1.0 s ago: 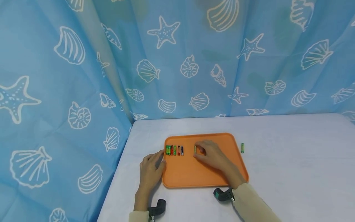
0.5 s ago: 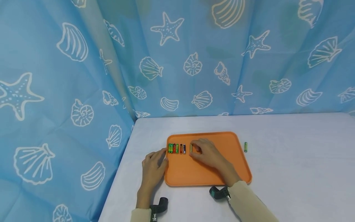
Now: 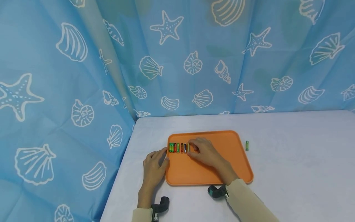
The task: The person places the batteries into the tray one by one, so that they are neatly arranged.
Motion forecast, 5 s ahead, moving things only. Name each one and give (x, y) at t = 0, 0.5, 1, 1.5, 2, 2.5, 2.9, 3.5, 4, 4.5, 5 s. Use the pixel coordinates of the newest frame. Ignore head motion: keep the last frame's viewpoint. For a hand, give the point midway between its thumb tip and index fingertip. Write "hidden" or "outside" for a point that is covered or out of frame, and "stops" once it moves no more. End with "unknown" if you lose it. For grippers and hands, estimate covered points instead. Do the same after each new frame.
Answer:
green battery: (247, 146) (247, 146) (247, 145) (247, 144) (248, 145) (237, 145) (226, 149) (213, 149) (207, 148) (199, 148) (194, 146)
right hand: (191, 148) (202, 146) (227, 142) (246, 143) (247, 145) (236, 146) (227, 151) (213, 150) (208, 150) (201, 150) (197, 149)

